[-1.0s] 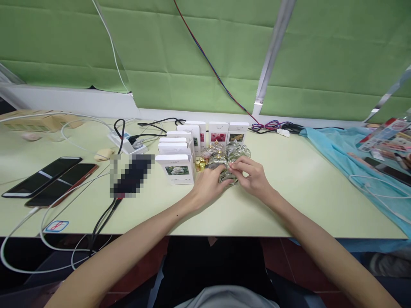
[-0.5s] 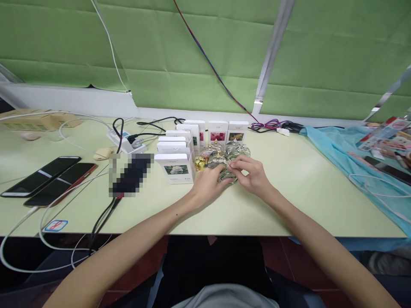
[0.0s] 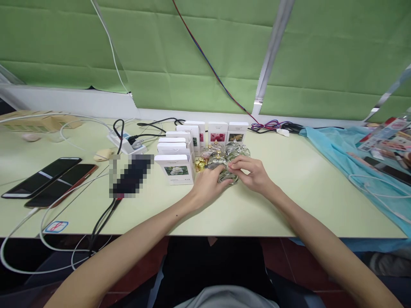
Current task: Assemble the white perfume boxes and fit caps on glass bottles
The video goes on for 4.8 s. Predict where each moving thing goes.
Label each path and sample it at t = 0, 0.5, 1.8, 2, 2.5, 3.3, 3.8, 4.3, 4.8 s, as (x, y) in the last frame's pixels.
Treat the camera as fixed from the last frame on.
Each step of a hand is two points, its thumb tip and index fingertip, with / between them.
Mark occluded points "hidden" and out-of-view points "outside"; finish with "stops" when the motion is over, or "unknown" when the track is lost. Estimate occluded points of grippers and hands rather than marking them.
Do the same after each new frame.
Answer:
right hand: (231, 169)/(231, 174) (231, 168)/(228, 175) (232, 168)/(230, 174) (231, 168)/(229, 172) (232, 167)/(228, 167) (232, 168)/(226, 164) (232, 167)/(227, 169) stops

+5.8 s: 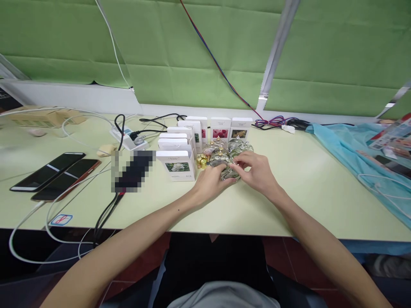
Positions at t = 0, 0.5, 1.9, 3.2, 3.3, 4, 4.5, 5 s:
shiny silver bottle cap: hidden hidden (254, 162) (256, 150) (253, 146) (246, 152) (246, 154) (246, 151)
right hand: (231, 164)/(233, 167) (232, 164)/(234, 166) (257, 157)/(255, 154) (255, 153)/(256, 151) (253, 150)/(255, 145) (244, 156)/(247, 151) (248, 147)/(248, 151) (243, 152)/(245, 150)

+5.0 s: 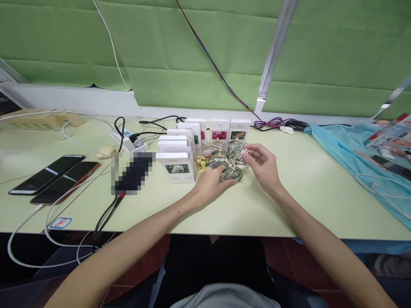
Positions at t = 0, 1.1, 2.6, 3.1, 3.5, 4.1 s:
shiny silver bottle cap: (245, 152) (233, 161) (234, 163) stops
right hand: (242, 153)/(244, 151) (234, 165)/(233, 160) (234, 167)/(231, 164) (234, 168)/(228, 163) (233, 168)/(230, 165) (232, 167)/(232, 166)

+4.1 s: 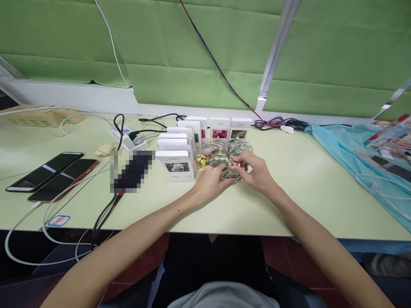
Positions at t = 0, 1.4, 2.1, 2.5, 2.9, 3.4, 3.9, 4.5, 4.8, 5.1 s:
round glass perfume bottle: (231, 172) (230, 172) (231, 172) (232, 172) (235, 170) (242, 165) (252, 159) (263, 153) (256, 160) (254, 162)
shiny silver bottle cap: (234, 163) (233, 163) (235, 163) (237, 164) (241, 162) (250, 155) (259, 147) (268, 143) (261, 149) (260, 150)
left hand: (235, 179)/(228, 176) (235, 179)/(228, 175) (235, 179)/(227, 175) (235, 179)/(230, 169) (237, 182)/(232, 160) (239, 193)/(237, 193) (239, 193)/(232, 199) stops
right hand: (232, 166)/(233, 165) (231, 167)/(231, 162) (232, 177)/(232, 167) (231, 176)/(243, 175) (235, 176)/(246, 175) (243, 166)/(257, 166) (251, 158)/(268, 160) (261, 153)/(272, 154) (256, 159)/(267, 159) (254, 159)/(266, 161)

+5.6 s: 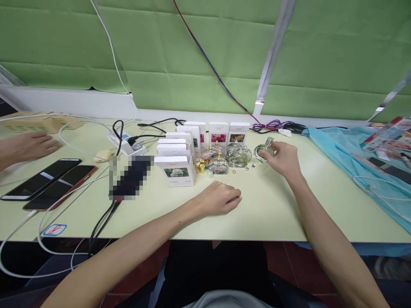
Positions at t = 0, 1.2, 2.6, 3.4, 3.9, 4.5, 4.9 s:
round glass perfume bottle: (263, 153) (252, 151) (243, 151) stops
shiny silver bottle cap: (269, 143) (255, 142) (245, 140) stops
right hand: (261, 151)/(267, 152) (253, 151)/(251, 142) (252, 156)/(245, 141) (250, 146)/(247, 142) (237, 157)/(236, 146) (236, 160)/(236, 148) (238, 161)/(237, 151)

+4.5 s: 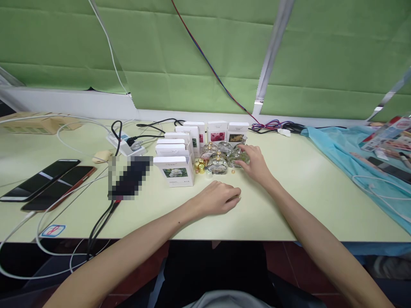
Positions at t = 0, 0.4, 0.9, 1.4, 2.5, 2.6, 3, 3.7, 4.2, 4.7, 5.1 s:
round glass perfume bottle: (239, 158) (240, 158) (239, 164) (236, 170) (231, 175) stops
small silver spray nozzle: (246, 168) (246, 168) (246, 168) (246, 168) (246, 168) (246, 168) (246, 168) (246, 168) (246, 168) (243, 164) (236, 161)
left hand: (237, 198)/(231, 204) (237, 198)/(232, 204) (230, 188)/(228, 194) (229, 184)/(224, 185) (233, 186)/(220, 185) (233, 186)/(220, 186) (238, 186)/(225, 194) (239, 196)/(226, 205) (236, 185)/(230, 193) (234, 178)/(228, 167) (231, 178)/(228, 172)
right hand: (236, 160)/(236, 148) (237, 161)/(237, 151) (237, 165)/(237, 156) (234, 172)/(235, 161) (230, 178)/(229, 168) (231, 178)/(229, 168) (229, 178)/(229, 168) (253, 161)/(249, 162) (248, 170)/(245, 171) (244, 165)/(243, 168) (235, 163)/(235, 163)

